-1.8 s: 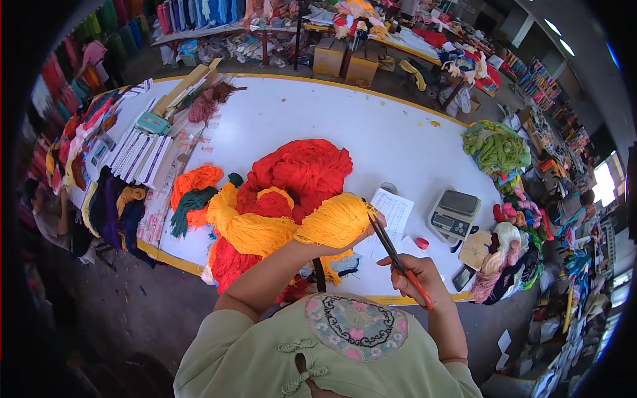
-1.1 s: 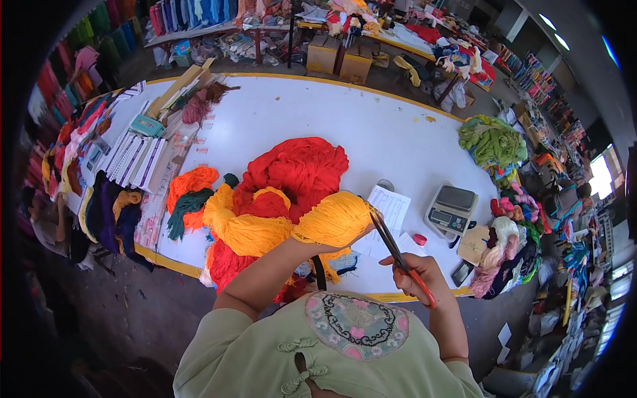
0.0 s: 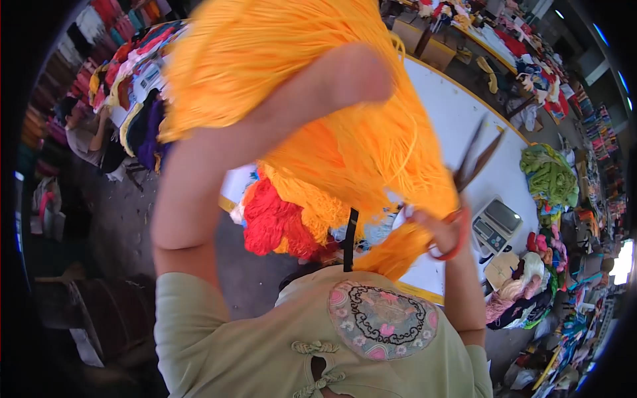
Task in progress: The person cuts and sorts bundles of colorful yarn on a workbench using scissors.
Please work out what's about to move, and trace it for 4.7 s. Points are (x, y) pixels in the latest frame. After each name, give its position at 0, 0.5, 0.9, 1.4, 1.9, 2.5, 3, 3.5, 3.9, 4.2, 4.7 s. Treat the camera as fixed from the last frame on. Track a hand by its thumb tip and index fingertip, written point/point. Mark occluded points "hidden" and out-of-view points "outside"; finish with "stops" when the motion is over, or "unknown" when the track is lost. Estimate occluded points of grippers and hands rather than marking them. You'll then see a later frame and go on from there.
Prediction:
red-handled scissors: (457, 187) (437, 139) (411, 196) (426, 281) (443, 270) (456, 225) (361, 147) (202, 79) (119, 123) (463, 108) (304, 204)
yellow yarn hank: (318, 109) (263, 174) (316, 183) (297, 187) stops
red yarn hank: (354, 126) (354, 126) (354, 126) (365, 125) (361, 126) (353, 22) (228, 91) (241, 155) (243, 145) (292, 157) (194, 197)
left hand: (359, 73)/(360, 3) (208, 219)/(216, 169) (273, 187)/(278, 185) (370, 141)/(362, 127) (369, 104)/(366, 98) outside unknown
right hand: (413, 215)/(426, 169) (417, 172)/(411, 131) (398, 197)/(419, 178) (416, 279)/(425, 272) (434, 272)/(443, 263) (442, 226)/(452, 212) (329, 176)/(351, 137) (191, 104)/(193, 84) (120, 154)/(126, 110) (412, 33)/outside (282, 227)/(289, 173)

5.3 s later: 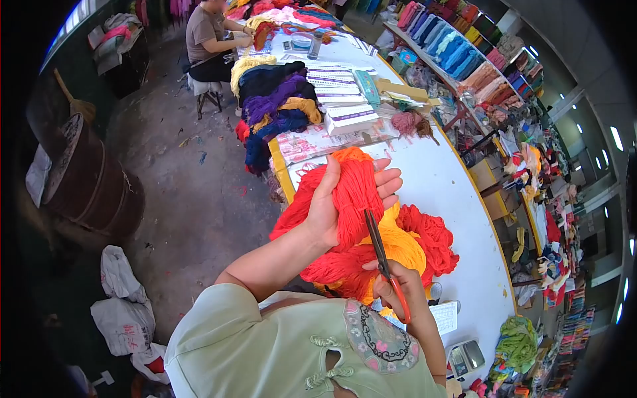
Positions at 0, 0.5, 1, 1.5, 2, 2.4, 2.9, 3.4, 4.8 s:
red-handled scissors: (384, 267) (438, 259) (475, 265) (386, 248) (397, 245) (392, 252) (393, 252) (390, 246) (375, 247)
red yarn hank: (350, 209) (364, 217) (368, 214) (359, 194) (388, 209) (390, 220) (381, 216) (377, 210) (362, 223)
left hand: (327, 155)/(384, 162) (398, 235)/(428, 199) (342, 208)/(359, 154) (352, 123)/(363, 121) (365, 183)/(374, 208) (387, 204)/(383, 225) (371, 173)/(375, 196) (377, 183)/(377, 206) (359, 191)/(362, 216)
right hand: (374, 284)/(369, 266) (400, 270)/(430, 226) (446, 264)/(479, 234) (406, 242)/(367, 242) (392, 253)/(381, 242) (382, 262)/(376, 252) (406, 264)/(368, 247) (393, 249)/(368, 252) (377, 247)/(358, 261)

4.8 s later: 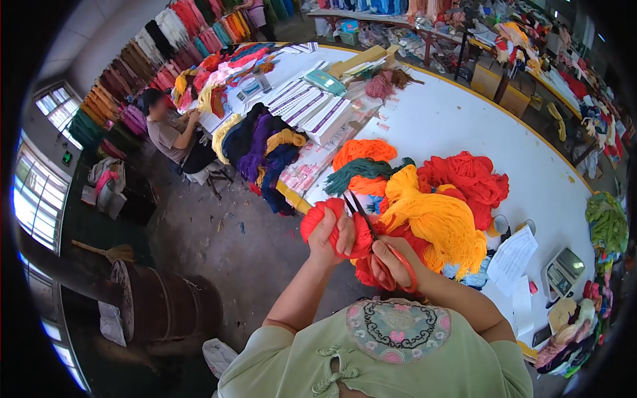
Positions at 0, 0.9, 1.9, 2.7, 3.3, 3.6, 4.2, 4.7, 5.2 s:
red-handled scissors: (377, 242) (399, 248) (371, 263) (434, 228) (507, 237) (427, 270) (409, 269) (418, 242) (446, 262)
red yarn hank: (343, 231) (339, 220) (374, 236) (381, 230) (368, 225) (357, 224) (364, 233) (374, 249) (397, 220)
left hand: (322, 206)/(341, 224) (365, 214)/(361, 202) (391, 248)/(395, 231) (399, 249)/(405, 201) (294, 214)/(324, 184) (394, 225)/(391, 224) (401, 240)/(396, 238) (364, 216)/(372, 223) (374, 161)/(386, 153)
right hand: (375, 243)/(370, 261) (396, 262)/(388, 260) (366, 271)/(379, 281) (405, 259)/(421, 190) (492, 254)/(501, 224) (424, 296)/(417, 270) (403, 292)/(403, 272) (392, 276)/(397, 236) (427, 280)/(430, 260)

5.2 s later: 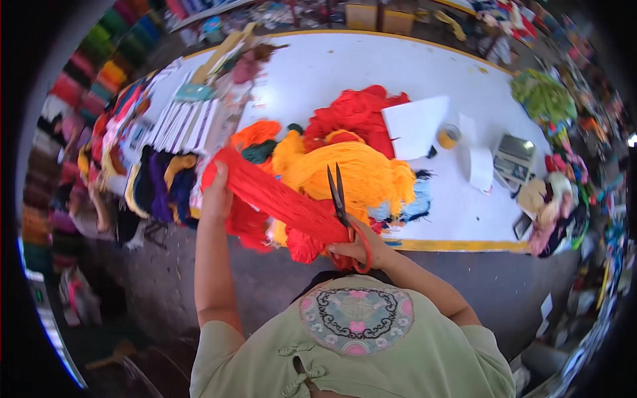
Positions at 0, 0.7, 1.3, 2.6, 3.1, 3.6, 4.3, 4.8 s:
red-handled scissors: (344, 219) (448, 227) (459, 129) (477, 130) (486, 153) (486, 176) (450, 144) (412, 151)
red yarn hank: (279, 199) (334, 180) (326, 149) (338, 185) stops
red yarn hank: (336, 119) (336, 119) (336, 119) (336, 119) (341, 121) (320, 103) (274, 97) (233, 189)
white printed paper sheet: (414, 126) (414, 126) (414, 126) (425, 137) (457, 150) stops
yellowish tape roll: (449, 136) (449, 136) (452, 133) (477, 134) stops
left hand: (216, 159)/(233, 142) (327, 156)/(309, 166) (324, 155)/(311, 160) (414, 145)/(405, 139) (401, 123)/(392, 108) (349, 61)/(347, 62) outside (183, 169)/(173, 135)
right hand: (330, 248)/(328, 224) (433, 224)/(447, 211) (461, 135)/(464, 127) (477, 133)/(480, 127) (482, 157)/(486, 147) (481, 181)/(485, 170) (442, 151)/(440, 143) (403, 159)/(405, 149)

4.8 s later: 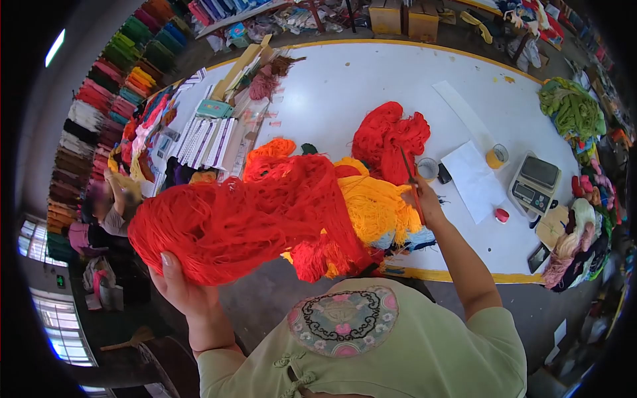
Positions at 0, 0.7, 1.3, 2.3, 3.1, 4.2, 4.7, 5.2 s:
red-handled scissors: (413, 186) (346, 185) (503, 133) (204, 198) (278, 173) (210, 244) (243, 256) (215, 271)
red yarn hank: (234, 221) (240, 224) (225, 168) (172, 222) (255, 230) (239, 248) (239, 238) (212, 257)
left hand: (160, 255)/(155, 220) (166, 234)/(162, 202) (178, 174)/(147, 159) (99, 279)/(84, 269) (190, 253)/(174, 234) (158, 270)/(185, 227) (163, 225)/(168, 210) (165, 272)/(172, 263)
right hand: (402, 196)/(407, 183) (345, 200)/(337, 190) (482, 138)/(487, 116) (204, 219)/(201, 196) (267, 186)/(269, 158) (210, 261)/(205, 238) (236, 265)/(240, 259) (209, 282)/(215, 271)

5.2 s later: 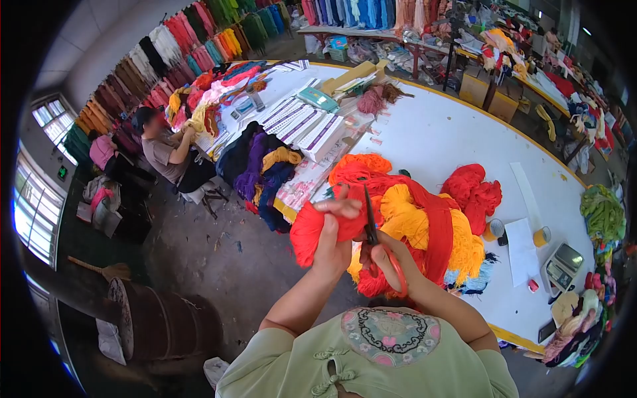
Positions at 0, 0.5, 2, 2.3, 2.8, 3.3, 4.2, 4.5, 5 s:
red-handled scissors: (374, 238) (381, 253) (373, 263) (369, 266) (374, 268) (387, 248) (425, 243) (379, 279) (378, 274)
red yarn hank: (328, 229) (348, 237) (342, 261) (332, 253) (339, 258) (345, 250) (316, 240) (318, 239) (328, 242)
left hand: (326, 214)/(343, 208) (328, 223)/(350, 236) (326, 240)/(343, 256) (312, 223)/(330, 235) (334, 231)/(348, 250) (394, 259)/(380, 206) (260, 222)/(299, 184) (270, 217)/(308, 187) (283, 215)/(320, 189)
right hand: (372, 246)/(359, 241) (373, 263)/(371, 259) (371, 265)/(361, 274) (369, 270)/(364, 286) (377, 264)/(367, 279) (360, 291)/(375, 220) (407, 251)/(418, 218) (372, 299)/(373, 280) (370, 295)/(372, 277)

